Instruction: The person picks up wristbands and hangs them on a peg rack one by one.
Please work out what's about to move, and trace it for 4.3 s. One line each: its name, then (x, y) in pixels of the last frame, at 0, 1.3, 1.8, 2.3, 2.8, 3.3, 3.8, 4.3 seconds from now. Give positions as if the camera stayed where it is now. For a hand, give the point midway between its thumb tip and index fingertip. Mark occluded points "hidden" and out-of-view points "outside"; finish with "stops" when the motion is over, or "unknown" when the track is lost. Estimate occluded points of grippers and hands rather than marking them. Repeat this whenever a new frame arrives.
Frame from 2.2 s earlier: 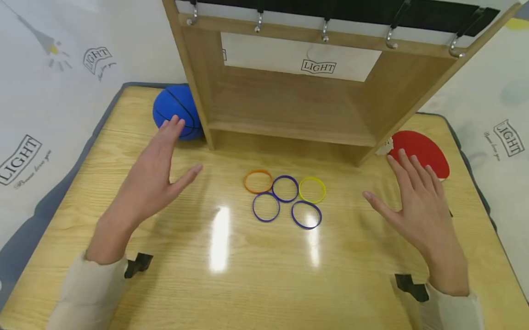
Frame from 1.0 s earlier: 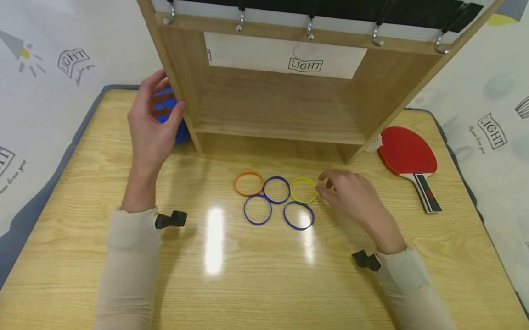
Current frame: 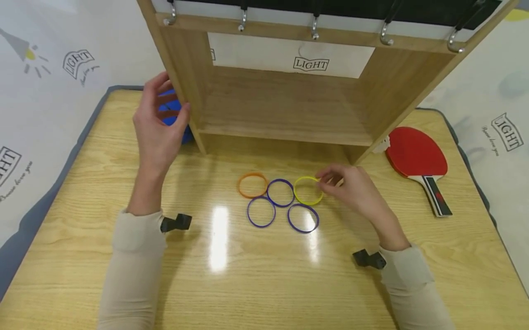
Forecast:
yellow wristband: (308, 191) (176, 50) (177, 44) (180, 45) stops
right hand: (316, 183) (208, 52) (207, 44) (212, 53) (261, 128) (293, 180) (289, 187) (290, 185)

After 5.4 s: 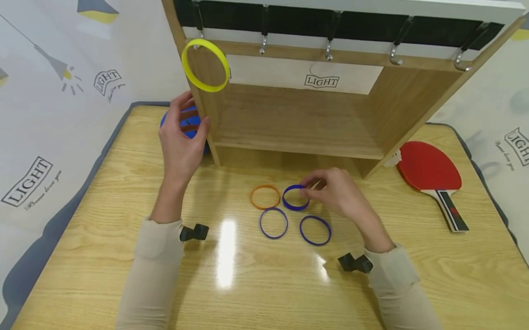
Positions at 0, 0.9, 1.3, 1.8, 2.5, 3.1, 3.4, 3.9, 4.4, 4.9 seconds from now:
blue wristband: (296, 197) (257, 105) (261, 63) (263, 71) stops
blue wristband: (315, 230) (315, 230) (315, 230) (315, 230) (315, 230) (315, 230) (315, 230) (316, 230) (315, 229) (312, 216)
right hand: (299, 189) (283, 102) (288, 72) (288, 77) (312, 144) (315, 209) (317, 216) (319, 219) (316, 215) (315, 208)

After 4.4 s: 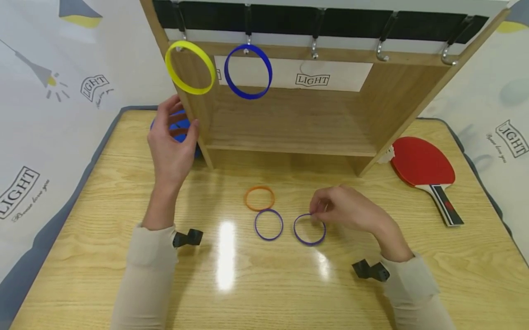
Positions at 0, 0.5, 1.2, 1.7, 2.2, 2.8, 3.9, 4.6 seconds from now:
blue wristband: (310, 229) (306, 216) (300, 201) (313, 87) (312, 75) (308, 77) stops
right hand: (310, 215) (309, 208) (309, 193) (339, 97) (335, 85) (332, 96) (274, 184) (272, 193)

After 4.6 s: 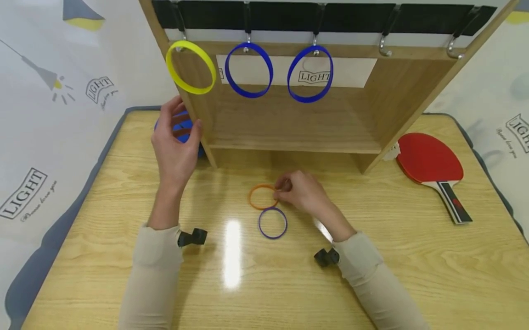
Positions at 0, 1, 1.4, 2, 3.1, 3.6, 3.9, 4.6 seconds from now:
orange wristband: (264, 197) (262, 199) (263, 196) (313, 147) (373, 74) stops
right hand: (275, 192) (270, 189) (270, 186) (335, 140) (392, 86) (387, 103) (368, 124) (290, 194)

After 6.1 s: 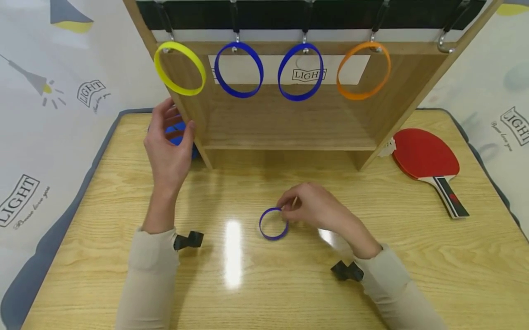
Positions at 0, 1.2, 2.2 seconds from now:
blue wristband: (274, 224) (347, 144) (439, 70)
right hand: (279, 211) (369, 140) (452, 83)

